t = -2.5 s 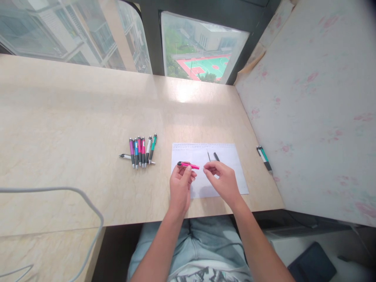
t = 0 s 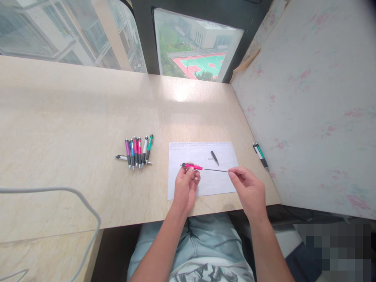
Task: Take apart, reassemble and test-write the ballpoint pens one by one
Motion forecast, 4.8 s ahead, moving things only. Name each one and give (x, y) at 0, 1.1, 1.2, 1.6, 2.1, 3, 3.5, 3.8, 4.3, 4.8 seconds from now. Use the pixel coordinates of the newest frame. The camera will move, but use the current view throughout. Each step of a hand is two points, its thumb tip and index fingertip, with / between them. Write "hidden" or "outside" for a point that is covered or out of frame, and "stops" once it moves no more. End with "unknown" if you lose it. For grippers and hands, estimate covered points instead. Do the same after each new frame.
pink ballpoint pen (barrel): (192, 166) (196, 169) (196, 170) (194, 169) (187, 167) (186, 168) (188, 168) (191, 170) (185, 168) (181, 167)
thin ink refill: (217, 170) (214, 174) (214, 173) (210, 172) (205, 167) (204, 166) (206, 167) (205, 169) (202, 166) (199, 165)
small pen spring: (210, 159) (210, 159) (210, 159) (210, 159) (212, 161) (215, 166) (213, 166) (207, 169) hidden hidden
left hand: (195, 168)/(193, 166) (201, 171)/(199, 169) (202, 171)/(200, 169) (197, 171)/(196, 168) (192, 170)/(190, 166) (191, 169)/(189, 167) (193, 169)/(191, 167) (196, 170)/(195, 168) (189, 168)/(188, 166) (186, 167)/(185, 165)
right hand: (231, 174)/(229, 173) (220, 175)/(221, 179) (220, 175)/(221, 180) (217, 175)/(213, 175) (214, 159)/(212, 161) (219, 167)/(218, 165) (217, 167)/(215, 165) (210, 169)/(209, 169) (214, 169)/(213, 163) (219, 163)/(217, 162)

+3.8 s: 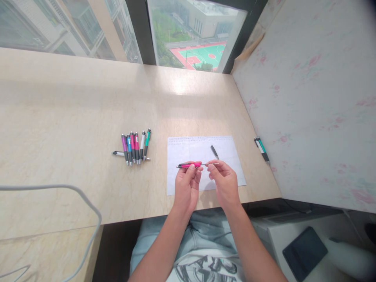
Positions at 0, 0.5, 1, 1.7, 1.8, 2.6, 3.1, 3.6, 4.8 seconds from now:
pink ballpoint pen (barrel): (190, 165) (183, 163) (180, 163) (181, 163) (181, 163) (193, 165) (193, 167) (191, 165) (196, 168)
black pen grip section: (215, 152) (215, 152) (213, 152) (220, 165) (221, 165) (213, 167) (213, 168) (213, 163) (227, 174)
left hand: (195, 166)/(194, 163) (188, 163)/(186, 161) (185, 163)/(183, 160) (186, 163)/(184, 161) (186, 163)/(185, 161) (198, 166)/(197, 163) (199, 167)/(198, 164) (196, 165)/(195, 163) (201, 169)/(200, 167)
right hand: (209, 165)/(208, 165) (214, 164)/(213, 158) (219, 158)/(217, 156) (229, 167)/(226, 164) (229, 166)/(226, 164) (221, 170)/(217, 168) (222, 169)/(220, 174) (221, 168)/(218, 171) (223, 168)/(220, 181)

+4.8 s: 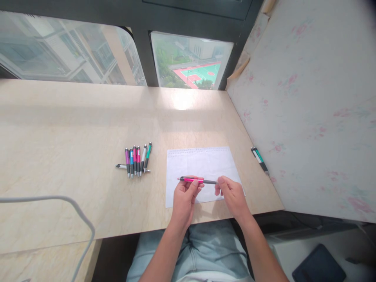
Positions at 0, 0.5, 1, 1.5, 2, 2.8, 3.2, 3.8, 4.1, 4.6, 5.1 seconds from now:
pink ballpoint pen (barrel): (193, 179) (194, 180) (193, 179) (194, 180) (214, 180) (235, 170) (236, 170) (234, 170) (232, 170) (208, 158) (201, 157)
black pen grip section: (210, 182) (211, 183) (209, 184) (207, 185) (212, 182) (220, 176) (221, 176) (220, 176) (218, 175) (199, 161) (189, 156)
left hand: (198, 180)/(197, 178) (199, 181)/(198, 178) (198, 180)/(196, 178) (198, 181)/(197, 178) (211, 191)/(214, 187) (178, 178)/(181, 176) (178, 178)/(181, 176) (179, 179)/(182, 176) stops
right hand: (220, 179)/(217, 192) (219, 181)/(216, 190) (216, 180)/(217, 195) (210, 187)/(210, 194) (209, 182)/(202, 178) (249, 160)/(243, 174) (252, 160)/(245, 174) (248, 160)/(244, 174) (246, 159)/(242, 172) (212, 148)/(197, 156) (187, 151)/(189, 159)

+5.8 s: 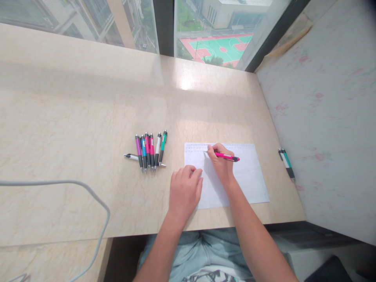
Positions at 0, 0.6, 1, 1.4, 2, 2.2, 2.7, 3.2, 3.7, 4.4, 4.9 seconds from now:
pink ballpoint pen (barrel): (225, 156) (228, 156) (240, 152) (237, 159) (253, 174) (243, 172) (237, 162) (233, 165) (234, 164) (281, 157) (282, 157)
black pen grip section: (211, 153) (214, 154) (222, 150) (233, 177) (250, 195) (246, 197) (243, 175) (244, 177) (264, 172) (286, 166) (286, 166)
left hand: (200, 179)/(202, 174) (200, 179)/(202, 174) (200, 179)/(202, 175) (200, 178)/(202, 174) (201, 180)/(204, 174) (216, 185)/(219, 180) (216, 184)/(217, 181) stops
right hand: (211, 146)/(212, 157) (214, 146)/(216, 157) (225, 142)/(223, 147) (228, 159)/(236, 143) (243, 173)/(252, 153) (233, 172)/(238, 155) (241, 171)/(239, 165) (238, 173)/(233, 170) (238, 171)/(235, 172) (284, 164)/(283, 164) (283, 164)/(283, 163)

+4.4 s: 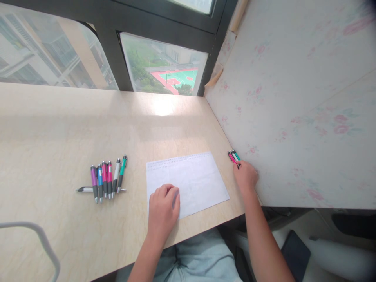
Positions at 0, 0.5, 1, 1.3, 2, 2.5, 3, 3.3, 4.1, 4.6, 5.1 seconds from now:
green ballpoint pen: (122, 171) (122, 171) (122, 171) (122, 171) (122, 171) (122, 171) (122, 171) (130, 173) (157, 190) (173, 205) (185, 200)
white ballpoint pen: (116, 175) (116, 175) (116, 175) (116, 175) (116, 175) (116, 175) (116, 175) (124, 171) (119, 180) stops
left hand: (177, 197)/(179, 193) (177, 196)/(179, 192) (176, 197)/(179, 192) (176, 197)/(179, 192) (177, 199)/(180, 196) (160, 196)/(163, 190) (123, 186)/(121, 183) (125, 185)/(123, 182) (160, 201)/(163, 196) (183, 207)/(181, 204) (176, 208)/(178, 198)
right hand: (236, 164)/(237, 165) (236, 164)/(238, 164) (238, 164)/(237, 165) (237, 164)/(238, 165) (202, 187)/(201, 183) (195, 196)/(193, 194) (195, 196)/(193, 194) (195, 195)/(192, 194) (199, 197)/(195, 194) (187, 204)/(184, 200) (200, 192)/(196, 194)

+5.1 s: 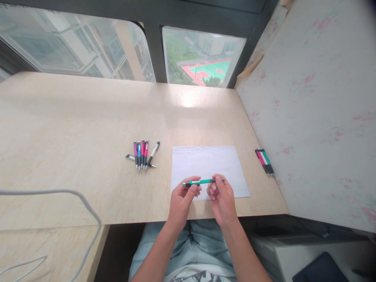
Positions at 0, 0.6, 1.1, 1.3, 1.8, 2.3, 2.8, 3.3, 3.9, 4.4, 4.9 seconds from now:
green ballpoint pen: (204, 182) (205, 185) (201, 179) (200, 180) (198, 181) (193, 180) (190, 180) (189, 180) (190, 178) (193, 180) (196, 179)
left hand: (196, 185)/(198, 179) (196, 188)/(202, 183) (190, 177)/(195, 180) (189, 176)/(194, 181) (196, 182)/(195, 180) (189, 176)/(188, 179) (185, 176)/(185, 178) (184, 176)/(183, 177) (185, 175)/(185, 176) (193, 180)/(193, 178) (194, 179)/(194, 177)
right hand: (219, 177)/(215, 179) (217, 176)/(216, 194) (210, 175)/(209, 191) (208, 176)/(207, 190) (208, 173)/(207, 192) (206, 177)/(205, 181) (203, 179)/(202, 188) (200, 182)/(199, 185) (203, 182)/(201, 181) (206, 180)/(206, 181) (208, 183)/(207, 180)

